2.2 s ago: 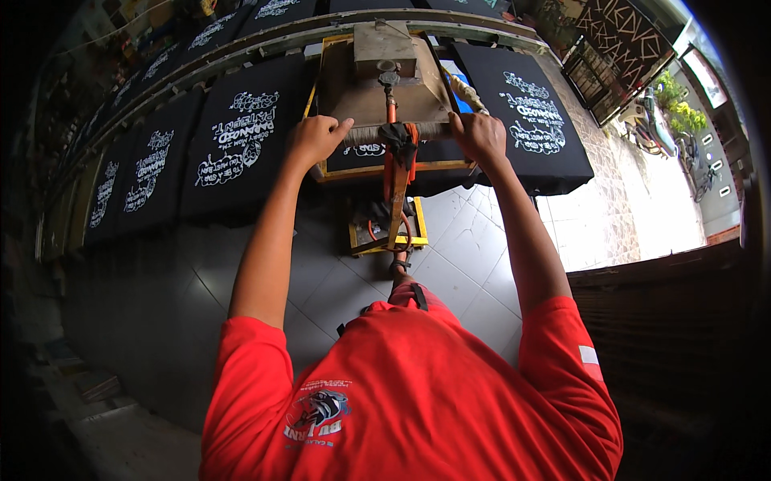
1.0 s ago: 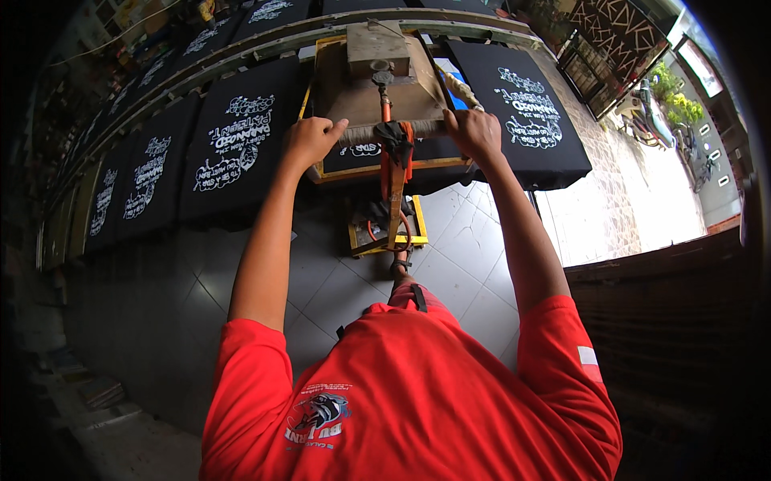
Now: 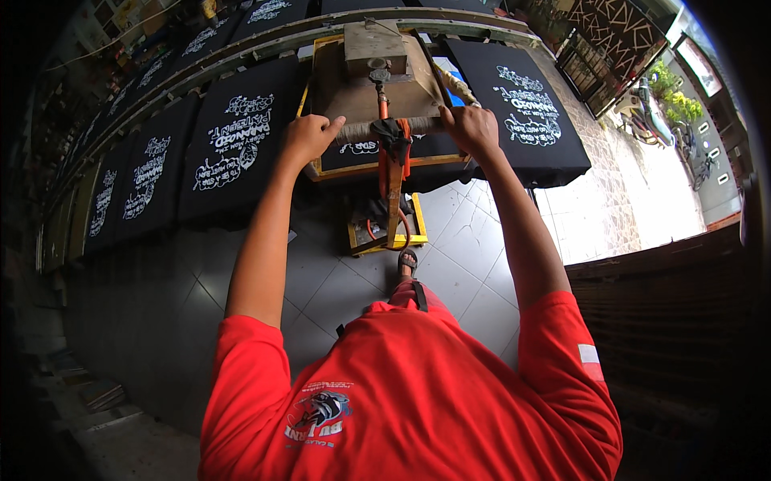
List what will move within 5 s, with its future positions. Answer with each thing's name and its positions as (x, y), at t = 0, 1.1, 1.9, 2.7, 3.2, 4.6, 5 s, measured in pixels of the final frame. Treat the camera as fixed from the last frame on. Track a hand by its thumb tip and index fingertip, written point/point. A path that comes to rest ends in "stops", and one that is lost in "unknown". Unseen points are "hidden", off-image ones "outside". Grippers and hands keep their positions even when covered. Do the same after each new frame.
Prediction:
metal-hooded flash dryer on yellow frame: (379, 78) (375, 80) (379, 99) (381, 118) (381, 117) (380, 111) (381, 111)
left hand: (344, 120)/(323, 138) (338, 124)/(316, 142) (341, 154)/(316, 174) (342, 185)/(315, 205) (338, 185)/(312, 203) (336, 182)/(312, 198) (333, 179)/(308, 197)
right hand: (440, 110)/(455, 125) (436, 114)/(454, 129) (443, 140)/(459, 153) (452, 170)/(471, 184) (451, 169)/(469, 183) (482, 193)/(495, 160) (476, 186)/(487, 160)

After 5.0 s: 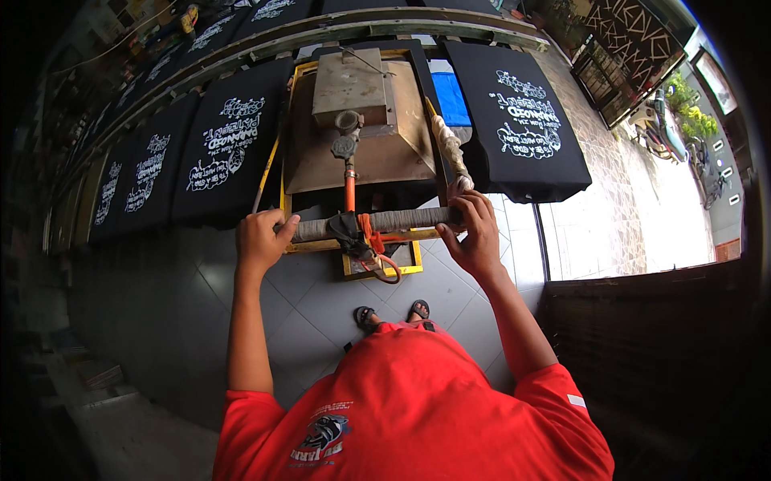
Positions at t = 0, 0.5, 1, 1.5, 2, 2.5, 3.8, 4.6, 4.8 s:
left hand: (298, 216)/(277, 229) (293, 216)/(274, 227) (307, 212)/(285, 224) (311, 209)/(290, 223) (310, 213)/(287, 227) (307, 217)/(285, 228) (319, 205)/(297, 217) (316, 210)/(291, 222) (320, 203)/(295, 214)
right hand: (440, 226)/(453, 201) (436, 225)/(452, 204) (417, 205)/(438, 208) (428, 192)/(446, 206) (430, 195)/(446, 208) (426, 201)/(444, 212) (435, 189)/(450, 201) (420, 221)/(445, 208) (419, 211)/(444, 199)

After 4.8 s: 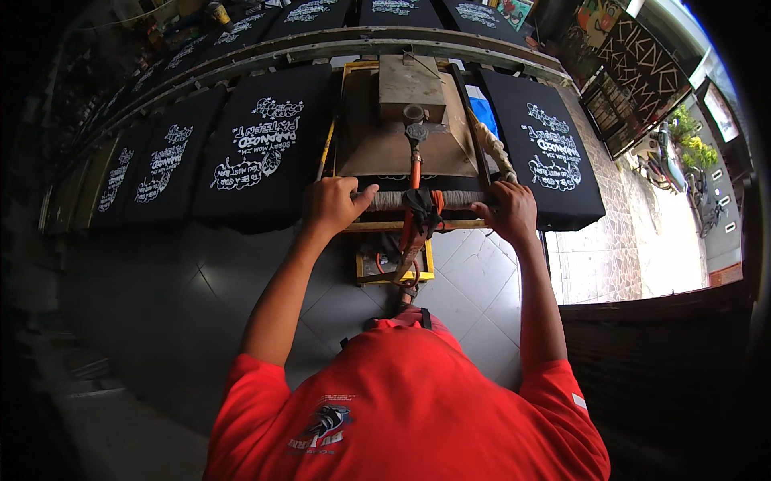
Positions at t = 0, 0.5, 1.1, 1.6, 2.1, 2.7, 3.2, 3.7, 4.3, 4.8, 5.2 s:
metal-hooded flash dryer on yellow frame: (417, 133) (414, 124) (413, 125) (414, 122) (416, 135) (434, 142) (523, 154) (512, 142) (523, 137) stops
left hand: (377, 189)/(346, 200) (370, 167)/(346, 176) (372, 168)/(346, 178) (370, 170)/(339, 177) (378, 219)/(340, 200) (400, 215)/(368, 197) (503, 221)/(476, 204) (487, 206)/(457, 189) (499, 193)/(469, 176) (568, 255)/(565, 240) outside
right hand: (470, 207)/(493, 198) (456, 191)/(478, 186) (458, 194)/(480, 186) (455, 196)/(479, 194) (467, 214)/(492, 208) (479, 218)/(502, 213) (562, 228)/(576, 218) (546, 207)/(560, 198) (552, 195)/(568, 193) (562, 189)/(575, 188) (567, 186)/(576, 182)

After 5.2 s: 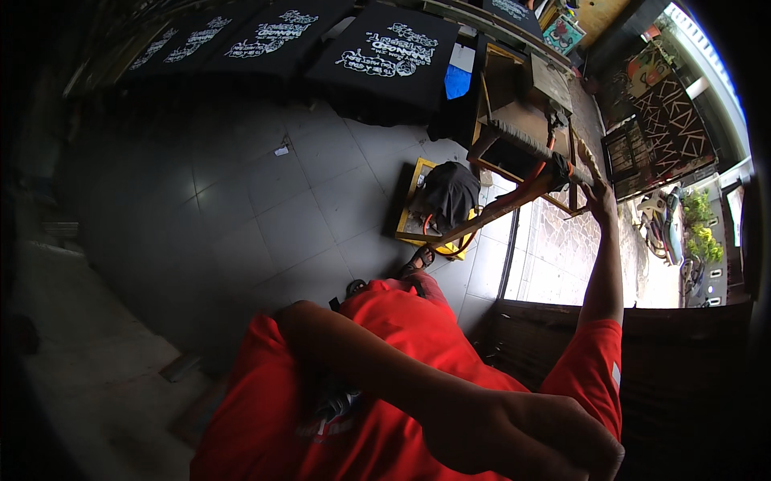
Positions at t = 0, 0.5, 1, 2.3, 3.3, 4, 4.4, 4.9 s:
metal-hooded flash dryer on yellow frame: (555, 121) (560, 122) (559, 125) (565, 120) (577, 105) (625, 93) (575, 120) (562, 119)
left hand: (568, 467)/outside (544, 439)/outside (562, 175)/(549, 149) (534, 145)/(512, 144) (387, 231)/(380, 224) (363, 257)/(359, 260) (412, 197)/(407, 185) (527, 130)/(512, 126)
right hand: (582, 184)/(590, 186) (585, 187)/(595, 188) (580, 194)/(594, 191) (572, 195)/(589, 197) (607, 177)/(610, 172) (696, 280)/(680, 224) (619, 178)/(613, 179) (591, 174)/(590, 188)

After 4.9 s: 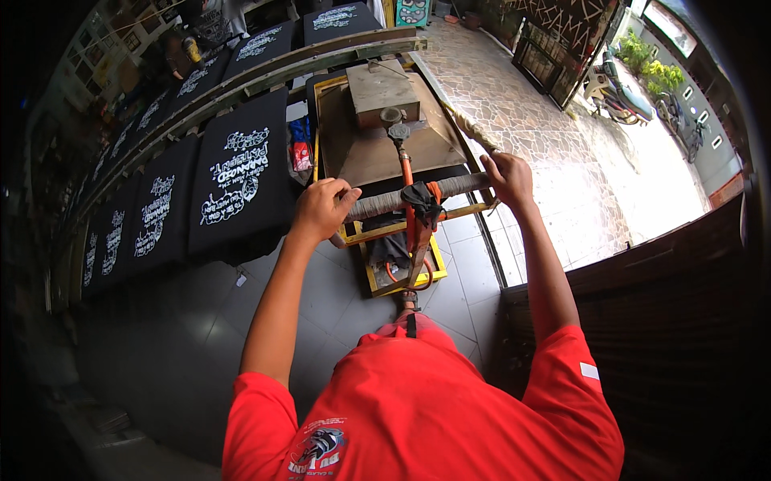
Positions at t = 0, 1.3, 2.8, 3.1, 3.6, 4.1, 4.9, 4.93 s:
left hand: (359, 191)/(347, 192) (388, 220)/(356, 224) (387, 211)/(357, 217) (388, 207)/(358, 213) (389, 207)/(358, 213) (387, 213)/(355, 218) (393, 221)/(359, 216) (393, 221)/(360, 216)
right hand: (482, 158)/(494, 170) (496, 174)/(505, 182) (494, 161)/(505, 175) stops

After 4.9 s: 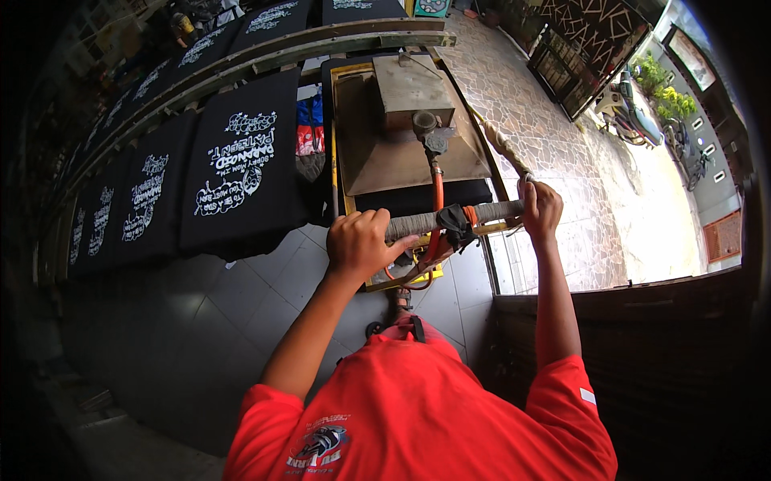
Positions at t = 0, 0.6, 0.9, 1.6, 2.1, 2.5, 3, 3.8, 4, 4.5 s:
metal-hooded flash dryer on yellow frame: (435, 143) (422, 124) (416, 121) (413, 116) stops
left hand: (414, 239)/(378, 231) (397, 207)/(365, 197) (389, 200)/(355, 190) (384, 189)/(350, 178) (375, 188)/(342, 179) (369, 194)/(337, 185) (373, 202)/(339, 193) (381, 215)/(346, 201) (378, 213)/(346, 199) (378, 208)/(346, 197)
right hand: (525, 182)/(528, 196) (504, 158)/(508, 170) (498, 155)/(501, 168) (493, 142)/(495, 154) (480, 142)/(485, 156) (467, 181)/(480, 169) (473, 190)/(487, 174) (475, 197)/(505, 187) (472, 198)/(502, 185) (471, 191)/(499, 180)

